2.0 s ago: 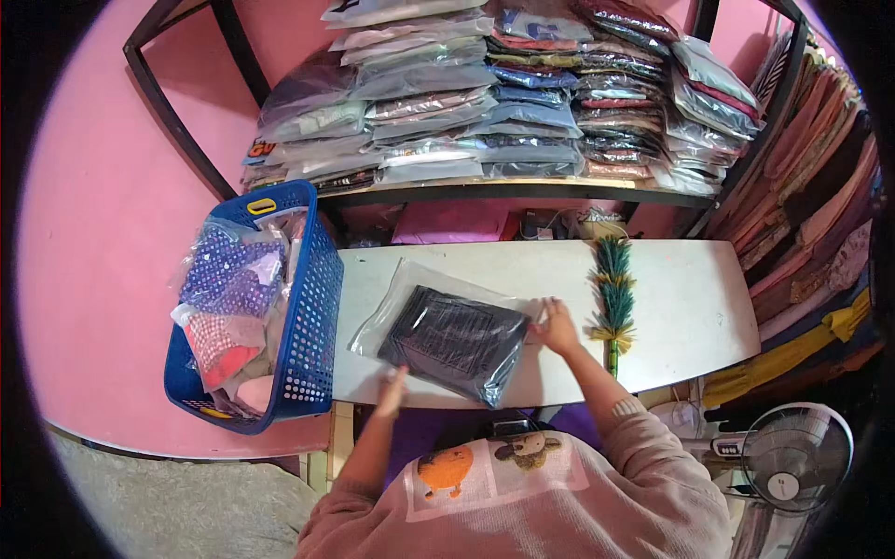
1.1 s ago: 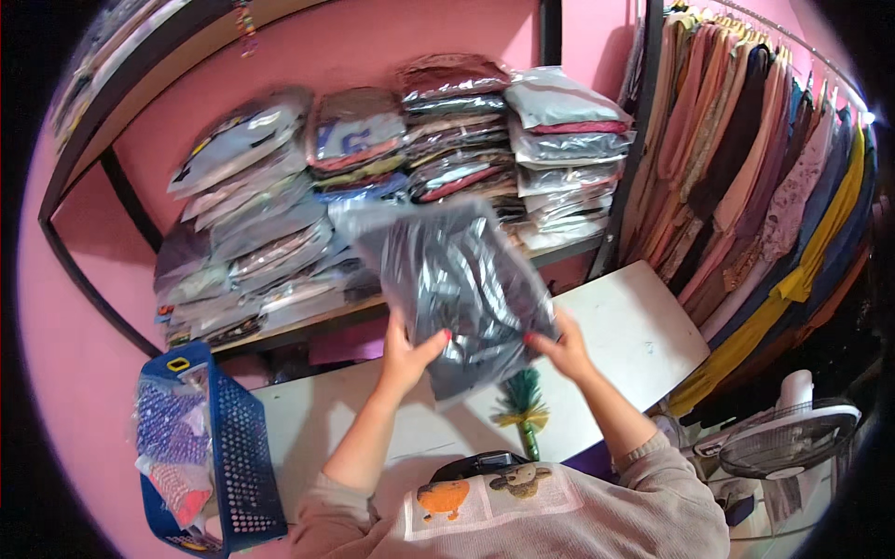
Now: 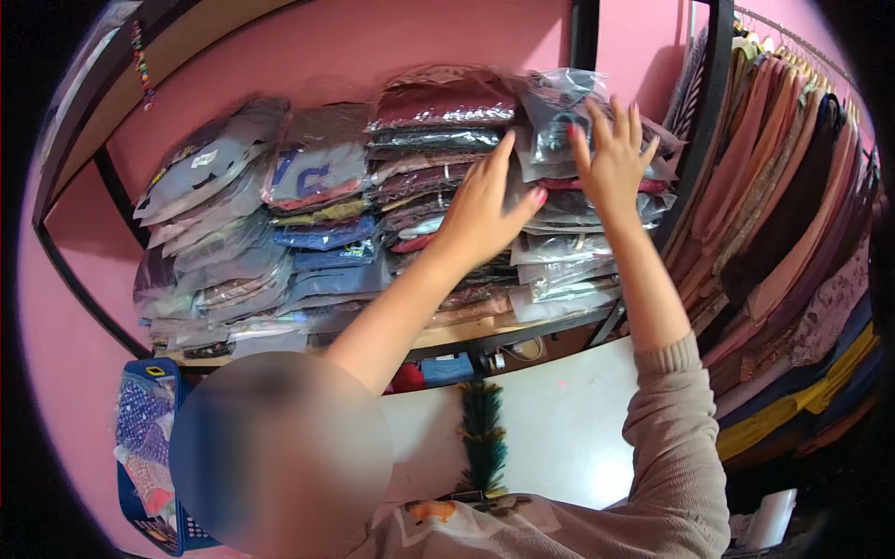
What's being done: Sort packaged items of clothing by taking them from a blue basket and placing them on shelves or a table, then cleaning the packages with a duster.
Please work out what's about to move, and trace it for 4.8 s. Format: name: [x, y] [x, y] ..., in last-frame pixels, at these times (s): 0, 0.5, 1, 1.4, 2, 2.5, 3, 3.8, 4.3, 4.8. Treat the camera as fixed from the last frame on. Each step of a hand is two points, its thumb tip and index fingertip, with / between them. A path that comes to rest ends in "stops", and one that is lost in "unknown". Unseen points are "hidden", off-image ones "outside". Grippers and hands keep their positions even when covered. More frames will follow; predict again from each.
blue dotted garment in clear plastic bag: [144, 414] [144, 414] [144, 414] [146, 418] [132, 423] [106, 414] [408, 459] [387, 470] stops
green and yellow feather duster: [484, 442] [484, 442] [484, 442] [484, 442] [484, 442] [484, 442] [484, 442] [489, 445] [372, 474] [352, 496]
left hand: [536, 197]/[508, 137] [236, 422]/[223, 408] [167, 454]/[162, 450] [181, 455]/[176, 447] [102, 397]/[103, 396] [59, 359]/[61, 365] [311, 465]/[302, 454] [331, 515]/[330, 513] stops
right hand: [573, 131]/[591, 104] [568, 161]/[585, 130] [428, 472]/[415, 452] unknown

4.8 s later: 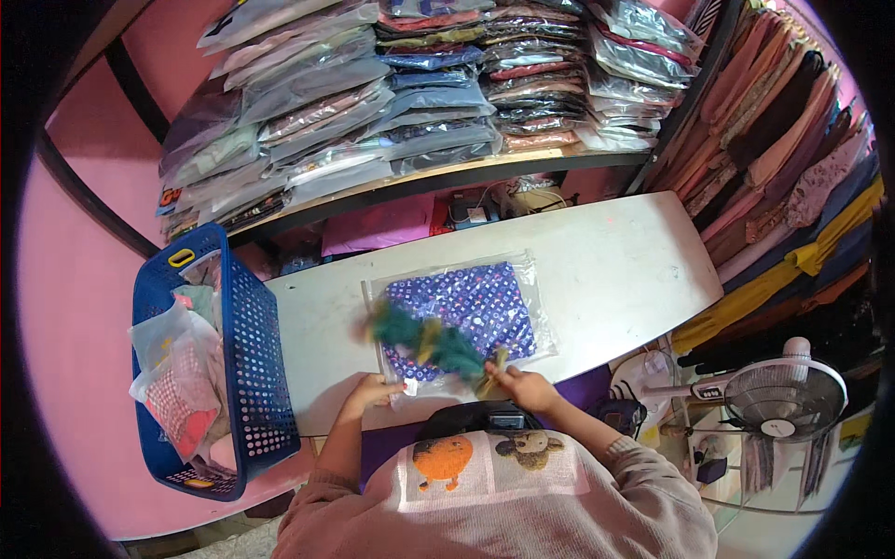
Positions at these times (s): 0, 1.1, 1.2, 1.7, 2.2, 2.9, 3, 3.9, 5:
blue dotted garment in clear plastic bag: [456, 320] [445, 248] [455, 254] [454, 302] [447, 309] [442, 309] [448, 304] [450, 305] [628, 75]
green and yellow feather duster: [436, 344] [610, 255] [610, 255] [599, 264] [464, 288] [484, 269] [537, 255] [595, 264] [595, 264]
left hand: [401, 387]/[396, 389] [350, 291]/[353, 284] [348, 311]/[353, 303] [403, 364]/[393, 367] [401, 372]/[390, 379] [394, 366]/[393, 375] [396, 363]/[395, 372] [399, 262]/[379, 240] [644, 73]/[628, 41]
right hand: [511, 379]/[498, 355] [551, 244]/[553, 243] [566, 254]/[566, 249] [592, 314]/[594, 302] [508, 344]/[498, 319] [524, 324]/[513, 302] [559, 311]/[554, 289] [491, 320]/[508, 305] [698, 119]/[702, 88]

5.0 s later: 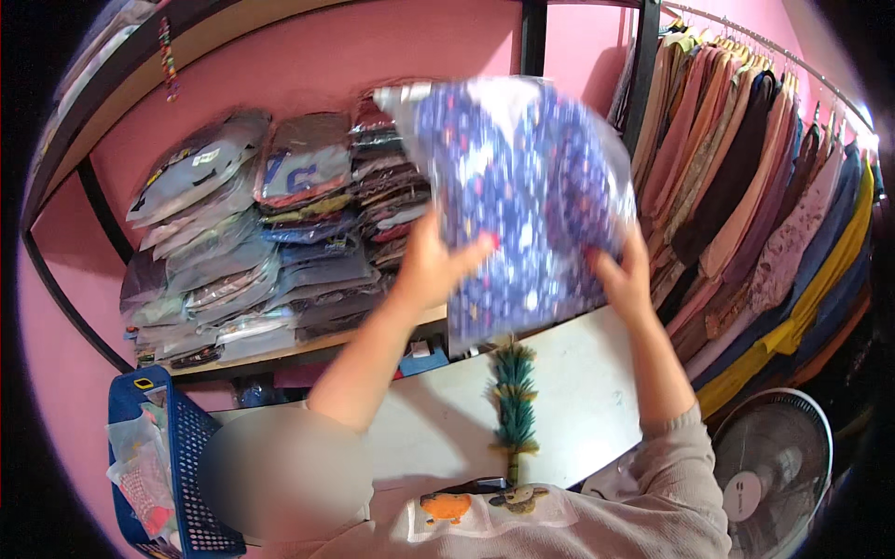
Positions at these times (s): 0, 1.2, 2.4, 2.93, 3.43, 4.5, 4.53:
blue dotted garment in clear plastic bag: [520, 210] [534, 102] [553, 103] stops
red gingham garment in plastic bag: [147, 495] [147, 495] [143, 499] [118, 407] [337, 463] [327, 431] [323, 428]
left hand: [487, 239]/[471, 195] [253, 434]/[231, 416] [155, 482]/[156, 483] [109, 423]/[115, 408] [282, 428]/[275, 411] [335, 432]/[337, 431] [325, 422]/[326, 421]
right hand: [595, 256]/[600, 211] [495, 193]/[507, 160] [402, 477]/[395, 451] [323, 479]/[318, 447] [385, 483]/[387, 457] [421, 493]/[434, 471] [421, 494]/[434, 472]

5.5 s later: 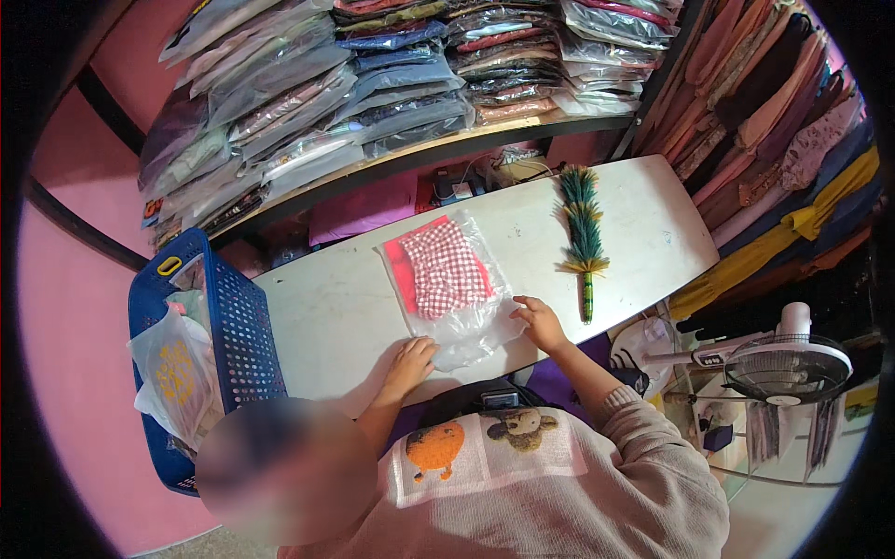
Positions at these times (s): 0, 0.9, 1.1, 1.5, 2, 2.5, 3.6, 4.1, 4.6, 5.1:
red gingham garment in plastic bag: [447, 279] [451, 279] [451, 277] [450, 273] [449, 276] [447, 272] [445, 269] [470, 259] [507, 270] [508, 270]
green and yellow feather duster: [582, 235] [582, 235] [582, 235] [582, 235] [582, 235] [582, 235] [582, 235] [579, 231] [566, 215] [578, 223]
left hand: [431, 365]/[435, 346] [420, 330]/[418, 322] [410, 323]/[410, 324] [402, 301]/[402, 302] [403, 297]/[397, 299] [457, 328]/[445, 290] [440, 318]/[447, 282] [465, 270]/[464, 274] [483, 282]/[467, 271] [486, 293]/[458, 273]
right hand: [524, 326]/[512, 313] [514, 309]/[518, 313] [512, 302]/[517, 305] [504, 276]/[508, 279] [499, 270]/[505, 273] [482, 288]/[485, 267] [487, 304]/[475, 277] [576, 305]/[588, 288] [598, 293]/[604, 292] [604, 275]/[610, 274]

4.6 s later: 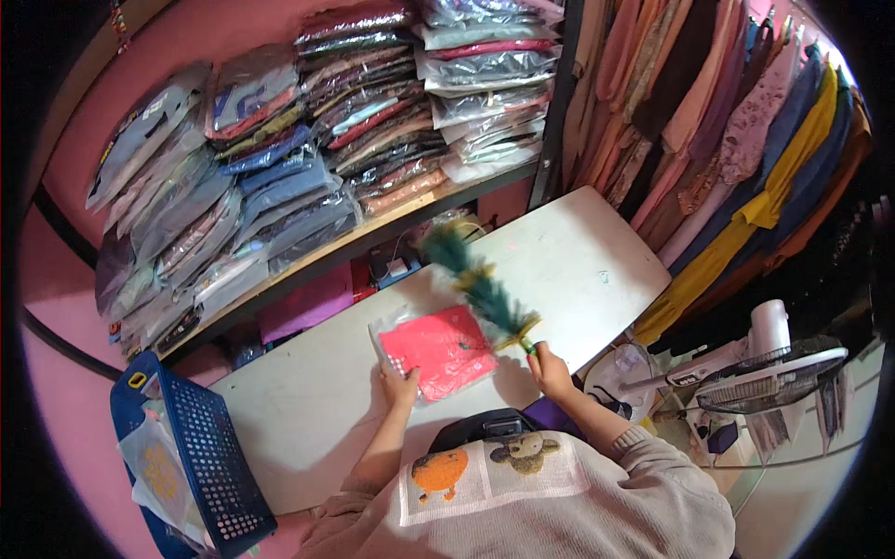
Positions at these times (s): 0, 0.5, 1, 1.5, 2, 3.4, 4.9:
red gingham garment in plastic bag: [435, 352] [438, 351] [443, 341] [456, 292] [365, 186] [256, 73] [244, 79]
pink garment in clear plastic bag: hidden hidden hidden hidden hidden [179, 412] [242, 328]
green and yellow feather duster: [481, 289] [501, 290] [525, 279] stops
left hand: [412, 369]/[397, 360] [420, 378]/[388, 363] [426, 350]/[421, 335] [427, 302]/[433, 281] [260, 181]/[335, 167] [176, 406]/[177, 408] [164, 306]/[173, 290]
right hand: [530, 360]/[537, 357] [539, 336]/[548, 333] [524, 339]/[530, 308] [492, 316]/[472, 310] [391, 223]/[369, 218] [260, 112]/[249, 88] [485, 379]/[478, 368]

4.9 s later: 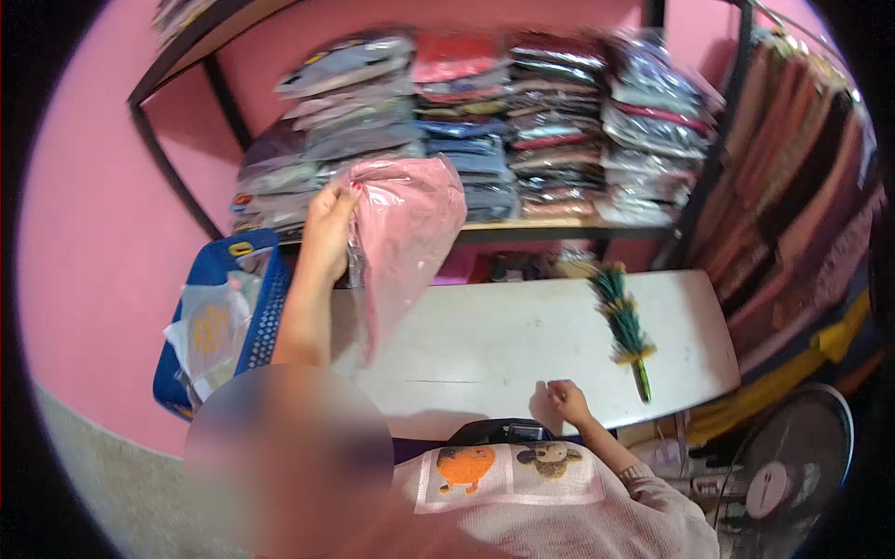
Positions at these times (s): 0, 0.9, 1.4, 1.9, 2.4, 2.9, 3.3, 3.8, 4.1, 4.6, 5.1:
pink garment in clear plastic bag: [404, 238] [521, 339] [527, 349] [530, 353] [538, 331] [552, 319] [533, 340] [539, 342] [535, 343] [531, 346] [509, 376]
green and yellow feather duster: [622, 326] [621, 328] [513, 358] [638, 361] [631, 358] [631, 359] [611, 342] [544, 347] [658, 356] [661, 385] [601, 375]
left hand: [348, 188]/[359, 182] [473, 363]/[471, 359] [465, 363]/[465, 359] [471, 347]/[469, 348] [498, 307]/[500, 299] [500, 360]/[517, 356] [498, 397]/[498, 371] [498, 401]/[497, 374] [491, 402]/[494, 376] [503, 377]/[486, 349] [461, 391]/[467, 359]
right hand: [552, 396]/[551, 384] [621, 390]/[630, 377] [558, 412]/[560, 405] [623, 413]/[631, 415] [623, 414]/[632, 414] [623, 416]/[633, 414] [606, 406]/[612, 405] [578, 404]/[585, 399] [644, 405]/[649, 409] [639, 434]/[646, 437] [601, 433]/[611, 429]

